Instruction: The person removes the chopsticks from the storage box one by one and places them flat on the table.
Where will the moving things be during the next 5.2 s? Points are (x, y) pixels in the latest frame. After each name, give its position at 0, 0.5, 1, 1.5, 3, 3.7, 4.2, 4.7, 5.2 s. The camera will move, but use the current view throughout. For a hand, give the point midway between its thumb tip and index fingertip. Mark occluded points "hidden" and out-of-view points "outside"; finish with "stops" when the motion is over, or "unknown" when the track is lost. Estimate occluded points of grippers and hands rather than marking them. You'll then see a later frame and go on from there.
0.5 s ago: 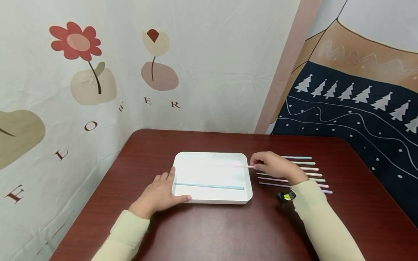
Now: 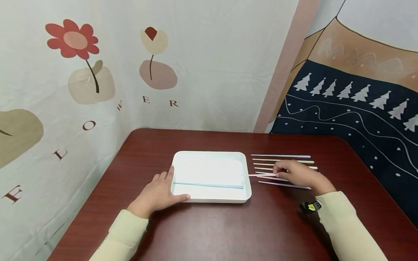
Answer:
pink chopstick: (273, 175) (290, 183) (295, 190) stops
right hand: (271, 176) (286, 184) (290, 190) (289, 192) (288, 193) (263, 177) (223, 170) (206, 177) (201, 184)

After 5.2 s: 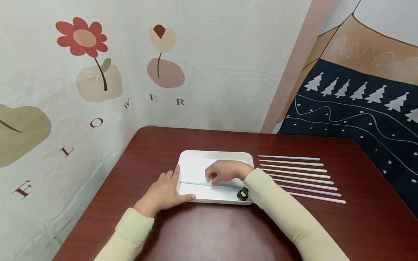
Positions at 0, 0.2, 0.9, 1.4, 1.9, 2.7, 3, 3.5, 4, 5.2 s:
light blue chopstick: (214, 185) (214, 185) (213, 179) (215, 170) (227, 164) (282, 174) (297, 184) (307, 198) (306, 200) (305, 202)
right hand: (207, 184) (207, 185) (207, 178) (207, 170) (220, 165) (276, 176) (292, 186) (300, 199) (299, 201) (297, 203)

